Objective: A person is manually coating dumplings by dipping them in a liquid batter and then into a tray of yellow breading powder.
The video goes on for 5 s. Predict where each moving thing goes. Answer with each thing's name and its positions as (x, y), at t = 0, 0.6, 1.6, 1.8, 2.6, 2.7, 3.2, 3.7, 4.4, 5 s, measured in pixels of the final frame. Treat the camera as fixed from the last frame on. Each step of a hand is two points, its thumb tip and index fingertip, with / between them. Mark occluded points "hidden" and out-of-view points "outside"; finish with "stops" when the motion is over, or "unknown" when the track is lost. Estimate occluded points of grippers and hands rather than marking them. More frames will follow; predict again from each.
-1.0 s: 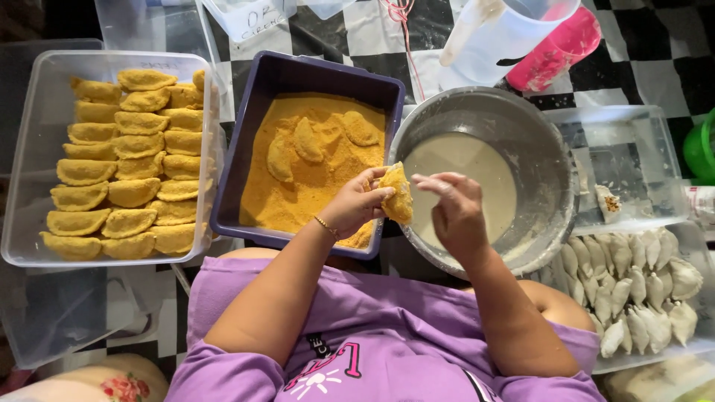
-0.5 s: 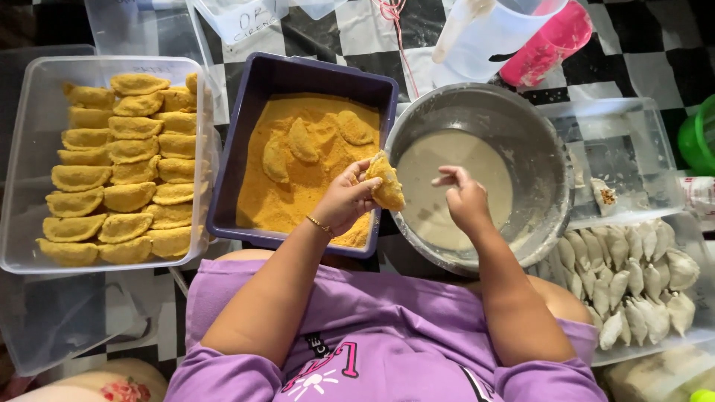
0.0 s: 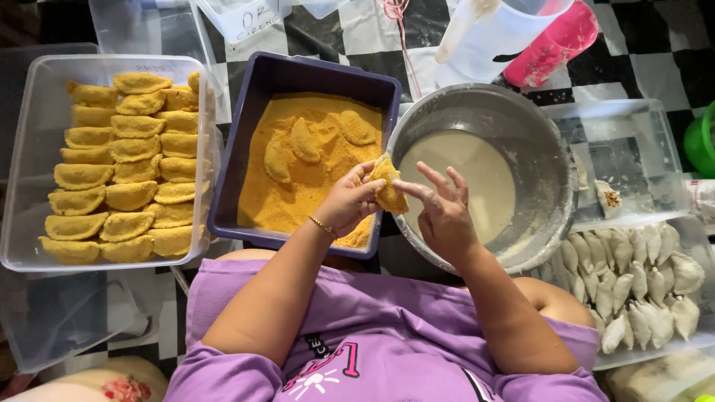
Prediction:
yellow breaded dumpling: (388, 185) (381, 177) (376, 167) (375, 166) (371, 174) (372, 173) (386, 191) (399, 206) (387, 193) (348, 202)
left hand: (383, 181)/(379, 165) (374, 173)/(372, 157) (365, 166)/(363, 149) (364, 165)/(363, 149) (362, 173)/(375, 155) (363, 173)/(373, 153) (388, 193)/(383, 167) (403, 206)/(399, 183) (388, 196)/(387, 174) (342, 205)/(348, 188)
right hand: (428, 209)/(403, 187) (445, 205)/(437, 167) (429, 211)/(416, 186) (426, 212)/(406, 186) (413, 223)/(394, 200) (437, 203)/(423, 180) (465, 196)/(459, 167) (441, 203)/(424, 176) (465, 194)/(451, 168) (490, 192)/(483, 166)

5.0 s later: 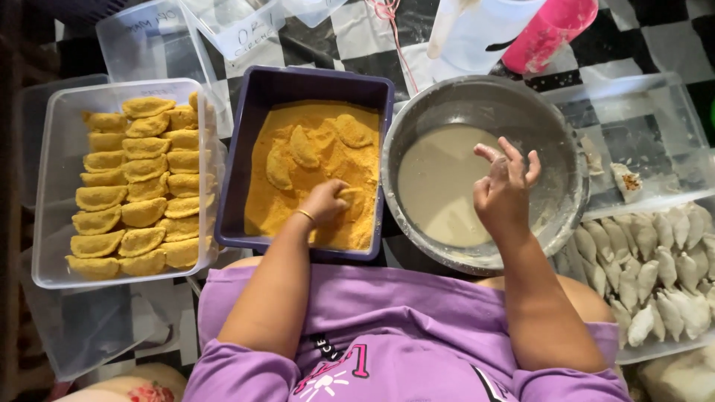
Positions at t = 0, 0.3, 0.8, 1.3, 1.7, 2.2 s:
yellow breaded dumpling: (350, 202) (342, 204) (346, 178) (355, 151) stops
left hand: (344, 206)/(349, 188) (339, 195)/(339, 187) (345, 173)/(332, 157) (308, 154)/(290, 135) (317, 158)/(306, 143) (318, 159)/(314, 150)
right hand: (488, 183)/(478, 157) (487, 184)/(476, 153) (481, 186)/(468, 156) (509, 183)/(513, 162) (652, 274)/(666, 282) (691, 287)/(683, 292)

